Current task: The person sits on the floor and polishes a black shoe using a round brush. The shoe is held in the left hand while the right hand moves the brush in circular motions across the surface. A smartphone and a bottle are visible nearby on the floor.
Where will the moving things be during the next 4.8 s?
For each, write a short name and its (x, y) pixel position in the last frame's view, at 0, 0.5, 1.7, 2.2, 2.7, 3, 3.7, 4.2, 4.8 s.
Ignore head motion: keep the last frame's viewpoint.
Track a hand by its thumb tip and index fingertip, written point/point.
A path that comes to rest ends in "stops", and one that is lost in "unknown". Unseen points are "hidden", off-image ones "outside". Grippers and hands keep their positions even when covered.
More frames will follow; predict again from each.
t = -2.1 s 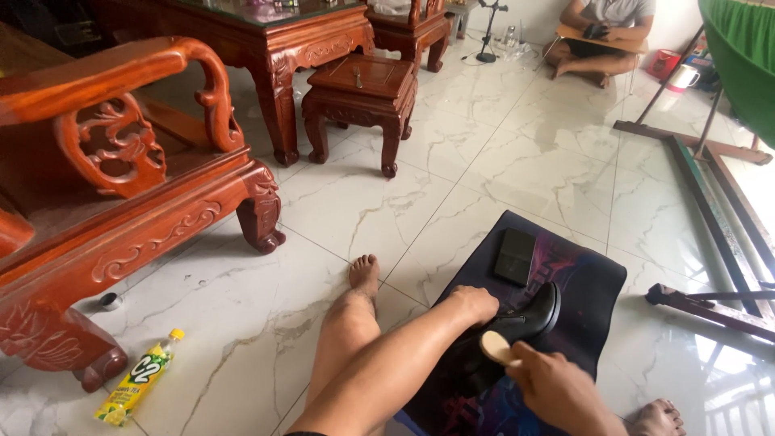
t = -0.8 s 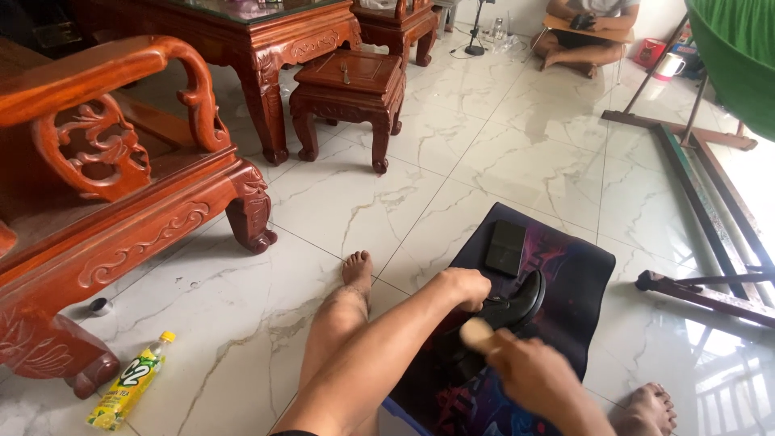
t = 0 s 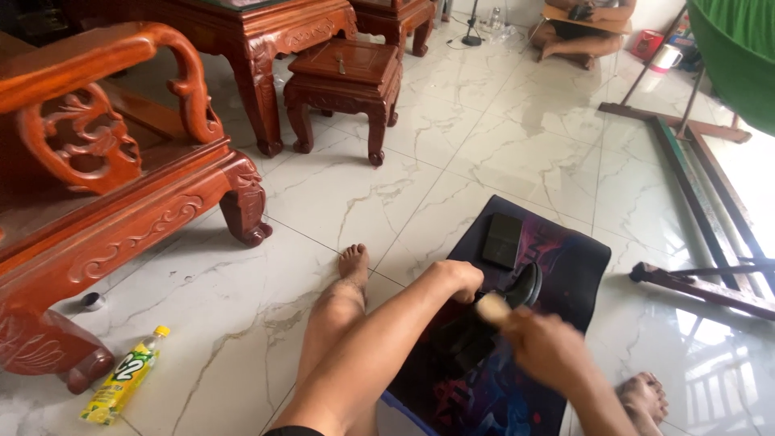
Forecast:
round wooden shoe brush: (496, 311) (474, 325) (500, 315) (465, 340) (490, 321) (485, 328) (507, 320) (496, 329) (486, 330)
right hand: (517, 336)/(517, 329) (491, 344)/(493, 343) (519, 343)/(519, 339) (476, 366)/(463, 315) (498, 351)/(483, 307) (513, 351)/(475, 320) (521, 343)/(500, 295) (510, 355)/(490, 311) (500, 355)/(491, 317)

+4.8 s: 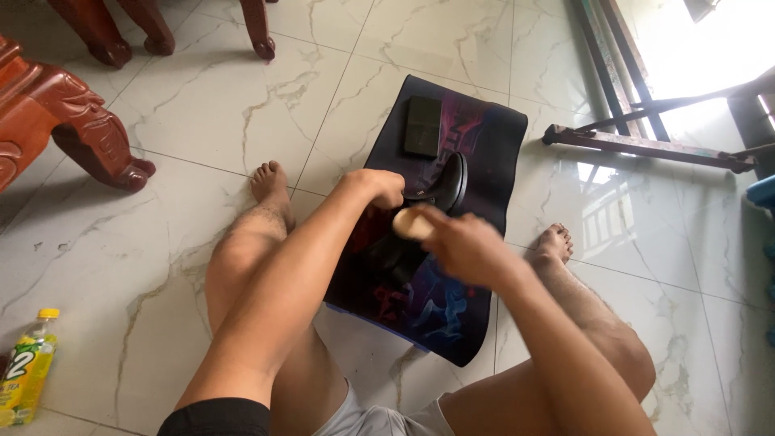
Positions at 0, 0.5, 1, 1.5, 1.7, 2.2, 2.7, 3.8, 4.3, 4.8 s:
black leather shoe: (419, 213) (415, 207) (411, 207) (408, 210) (409, 208) (410, 209) (410, 207) (444, 219) (442, 221) (439, 215)
round wooden shoe brush: (414, 225) (427, 212) (398, 229) (417, 208) (396, 229) (419, 202) (410, 221) (469, 186) (459, 178) (445, 183)
left hand: (391, 202)/(389, 207) (383, 197)/(384, 205) (388, 201)/(379, 201) (388, 201)/(380, 201) (387, 202)/(380, 200) (390, 202)/(380, 202) (391, 203)/(381, 201) (420, 215)/(406, 213) (418, 220)/(407, 216) (422, 226)/(414, 211)
right hand: (431, 247)/(417, 211) (443, 234)/(434, 202) (414, 251)/(406, 222) (434, 231)/(435, 211) (411, 245)/(410, 235) (436, 226)/(427, 190) (428, 238)/(413, 217) (478, 192)/(484, 186) (460, 185)/(468, 175) (453, 195)/(454, 185)

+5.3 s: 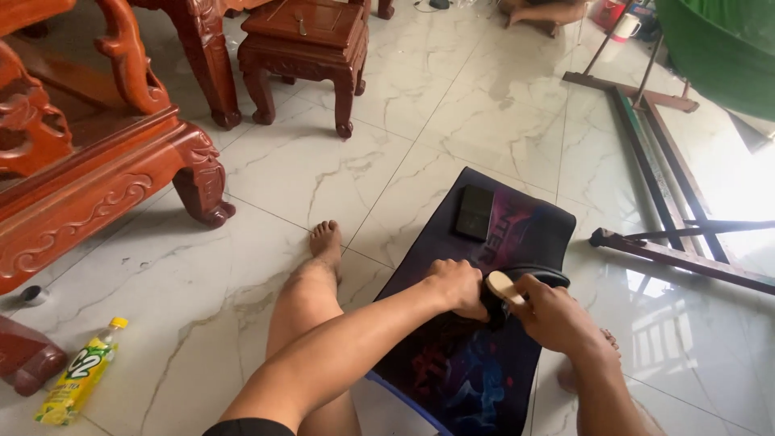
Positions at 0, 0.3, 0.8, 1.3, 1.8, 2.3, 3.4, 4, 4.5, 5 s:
black leather shoe: (509, 292) (504, 289) (491, 298) (491, 287) (488, 287) (487, 287) (487, 287) (488, 287) (482, 283) (481, 283)
round wooden shoe brush: (504, 288) (508, 281) (531, 268) (505, 281) (548, 259) (520, 259) (529, 264) (533, 266) (511, 275) (504, 264)
left hand: (481, 315)/(463, 290) (484, 317)/(456, 293) (475, 339)/(454, 289) (475, 334)/(453, 285) (480, 332)/(452, 288) (476, 334)/(448, 286) (467, 326)/(445, 294) (467, 325)/(444, 296) (464, 317)/(442, 290) (462, 315)/(441, 293)
right hand: (515, 304)/(517, 294) (518, 299)/(519, 287) (539, 289)/(543, 280) (515, 310)/(514, 295) (548, 282)/(556, 276) (529, 283)/(527, 272) (536, 287)/(538, 274) (542, 290)/(543, 277) (521, 295)/(517, 292) (512, 284)/(512, 277)

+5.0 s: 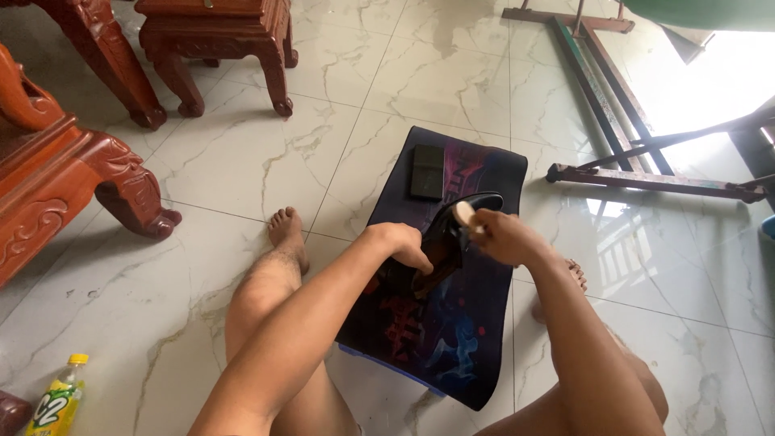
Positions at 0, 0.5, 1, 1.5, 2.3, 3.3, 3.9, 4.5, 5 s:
black leather shoe: (446, 240) (447, 245) (445, 242) (443, 239) (429, 245) (431, 250) (458, 243) (458, 255) (470, 248)
round wooden shoe brush: (467, 217) (487, 207) (466, 217) (487, 210) (459, 231) (463, 222) (503, 218) (482, 235) (473, 241)
left hand: (430, 275)/(409, 257) (431, 276)/(411, 257) (431, 275)/(415, 254) (423, 265)/(405, 249) (397, 267)/(389, 245) (398, 257)/(392, 258) (427, 263)/(419, 229) (412, 287)/(405, 261) (441, 296)/(445, 238)
right hand: (477, 236)/(477, 228) (498, 231)/(500, 216) (475, 237)/(475, 232) (494, 237)/(500, 221) (469, 248)/(468, 246) (473, 235)/(472, 236) (522, 235)/(515, 216) (499, 235)/(488, 228) (491, 249)/(478, 237)

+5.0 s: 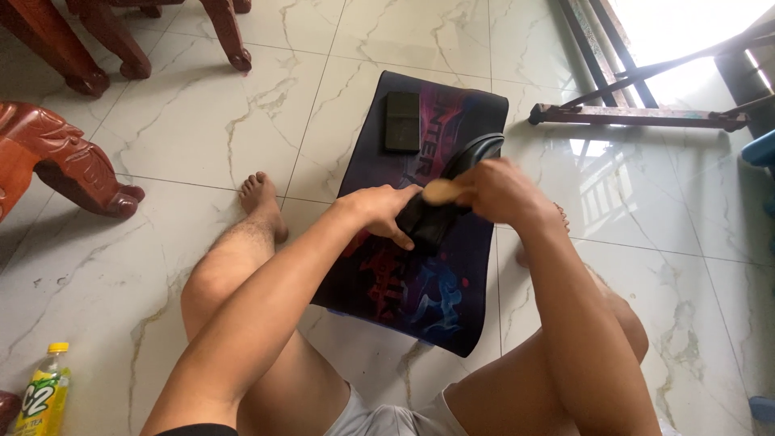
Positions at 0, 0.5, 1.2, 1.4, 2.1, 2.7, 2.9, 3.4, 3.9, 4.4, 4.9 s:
round wooden shoe brush: (444, 191) (445, 190) (440, 213) (455, 199) (468, 183) (479, 162) (481, 162) (479, 143) (471, 147) (471, 158) (467, 166)
left hand: (413, 252)/(416, 191) (398, 252)/(410, 194) (398, 254)/(412, 195) (398, 254)/(412, 195) (398, 254)/(411, 191) (397, 252)/(411, 192) (395, 253)/(410, 193) (396, 255)/(411, 193) (396, 255)/(413, 193) (399, 249)/(415, 186) (388, 249)/(412, 194)
right hand: (464, 198)/(450, 187) (460, 194)/(460, 200) (459, 225)/(470, 232) (477, 213)/(487, 217) (486, 189)/(486, 193) (484, 168)/(495, 173) (489, 174)/(497, 177) (486, 160)/(490, 162) (482, 164)/(486, 167) (484, 175)/(489, 183) (477, 174)/(488, 179)

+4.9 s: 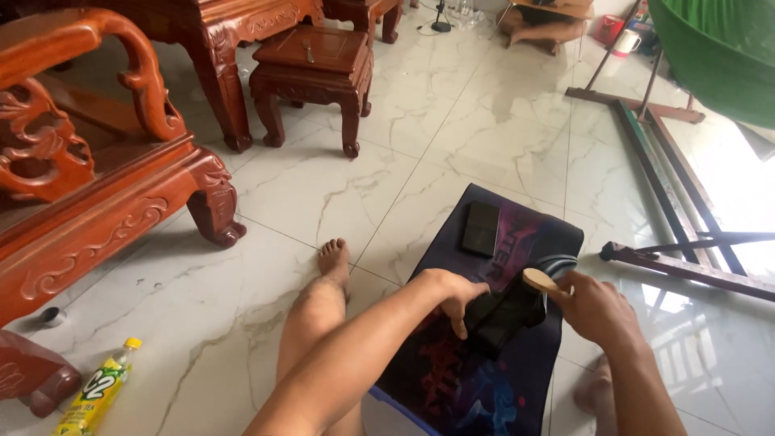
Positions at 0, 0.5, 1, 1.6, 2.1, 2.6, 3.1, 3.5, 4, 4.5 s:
black leather shoe: (513, 308) (513, 307) (509, 304) (518, 297) (513, 314) (521, 304) (524, 307) (496, 290) (507, 291) (491, 288)
round wooden shoe brush: (542, 282) (495, 317) (507, 305) (502, 310) (538, 282) (564, 262) (549, 266) (560, 262) (557, 270) (492, 299)
left hand: (454, 339)/(483, 294) (451, 340)/(483, 300) (455, 347)/(479, 293) (464, 345)/(486, 292) (470, 339)/(480, 303) (515, 327)/(479, 304) (527, 340)/(525, 289) (465, 300)/(459, 298) (495, 319)/(491, 313) (447, 318)/(450, 306)
right hand: (552, 292)/(561, 299) (515, 331)/(516, 327) (514, 316)/(530, 321) (517, 326)/(520, 317) (552, 295)/(558, 296) (568, 277)/(572, 280) (550, 283)/(553, 287) (568, 280)/(568, 288) (569, 288)/(568, 296) (507, 315)/(509, 313)

